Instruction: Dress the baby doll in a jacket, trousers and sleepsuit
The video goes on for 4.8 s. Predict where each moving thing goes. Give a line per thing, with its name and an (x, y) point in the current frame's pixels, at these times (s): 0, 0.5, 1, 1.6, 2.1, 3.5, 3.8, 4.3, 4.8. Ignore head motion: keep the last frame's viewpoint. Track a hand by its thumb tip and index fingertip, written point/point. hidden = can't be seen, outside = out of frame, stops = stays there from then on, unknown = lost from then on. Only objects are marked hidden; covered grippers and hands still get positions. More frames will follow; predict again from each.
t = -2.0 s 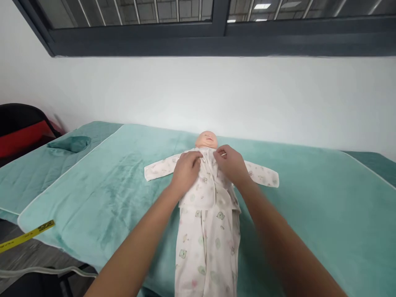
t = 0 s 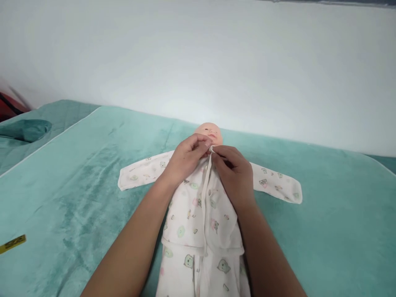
left hand: (212, 143)/(214, 145) (208, 145)/(211, 145) (209, 154)/(214, 146) (206, 150)/(212, 152) (205, 155)/(204, 154) (212, 168)/(207, 173) (210, 164)/(204, 173) stops
right hand: (216, 157)/(210, 153) (213, 158)/(206, 155) (213, 158)/(217, 153) (214, 157)/(215, 153) (213, 158)/(222, 169) (217, 170)/(217, 173) (216, 169)/(221, 175) (215, 167)/(217, 174) (216, 163)/(216, 173)

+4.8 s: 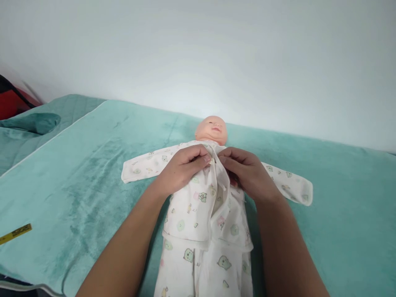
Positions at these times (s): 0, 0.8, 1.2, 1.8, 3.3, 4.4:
white printed baby jacket: (209, 195) (208, 195) (208, 195) (209, 196) (207, 202) (207, 204)
left hand: (212, 157)/(204, 168) (209, 162)/(201, 169) (212, 160)/(206, 167) (210, 157)/(209, 154) (216, 199)/(214, 194) (218, 195)/(216, 188)
right hand: (219, 157)/(219, 167) (209, 170)/(217, 166) (215, 160)/(218, 164) (212, 162)/(215, 166) (221, 204)/(222, 202) (209, 208)/(222, 194)

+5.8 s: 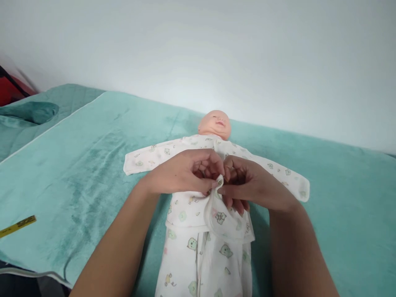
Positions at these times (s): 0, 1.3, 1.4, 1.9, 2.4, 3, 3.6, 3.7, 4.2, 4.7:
white printed baby jacket: (212, 193) (211, 194) (211, 194) (211, 194) (211, 194) (211, 195) (213, 187) (210, 190) (211, 206) (210, 205)
left hand: (217, 187)/(221, 178) (214, 189)/(220, 180) (217, 188)/(221, 180) (218, 191)/(222, 182) (221, 191)/(224, 182) (223, 198)/(226, 185) (171, 213)/(171, 210) (164, 235)/(168, 227) (149, 241)/(150, 244) (171, 244)/(179, 234)
right hand: (216, 195)/(229, 183) (220, 191)/(229, 186) (220, 190)/(228, 185) (222, 191)/(226, 185) (222, 194)/(226, 186) (221, 196)/(226, 185) (239, 225)/(247, 221) (241, 251)/(247, 237) (267, 271)/(263, 269) (236, 263)/(224, 249)

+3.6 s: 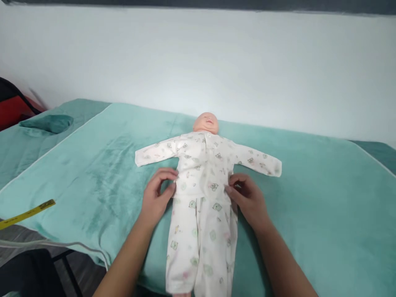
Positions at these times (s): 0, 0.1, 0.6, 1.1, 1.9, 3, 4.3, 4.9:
white printed baby jacket: (205, 163) (203, 164) (204, 171) (203, 168) (206, 167) (203, 170) stops
white printed baby trousers: (202, 241) (202, 241) (202, 241) (202, 241) (202, 241) (202, 241) (202, 229) (200, 242)
left hand: (177, 183)/(176, 182) (172, 200)/(175, 194) (161, 206)/(162, 208) (178, 203)/(183, 194) (146, 160)/(140, 145) (135, 162)/(140, 148) outside/(181, 274) (169, 296)/(177, 278)
right hand: (225, 187)/(231, 185) (227, 205)/(232, 196) (247, 218)/(245, 217) (223, 209)/(215, 200) (270, 164)/(278, 162) (206, 147)/(200, 143) outside/(181, 283) outside

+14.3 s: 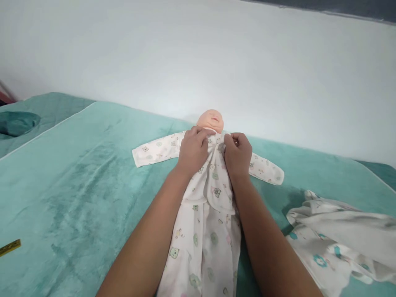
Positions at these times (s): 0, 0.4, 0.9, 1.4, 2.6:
left hand: (204, 141)/(216, 136) (204, 157)/(217, 148) (201, 157)/(218, 147) (209, 166)/(217, 164) (208, 165)/(217, 166)
right hand: (227, 137)/(227, 143) (213, 156)/(217, 156) (224, 152)/(225, 153) (212, 173)/(220, 178) (218, 168)/(217, 170)

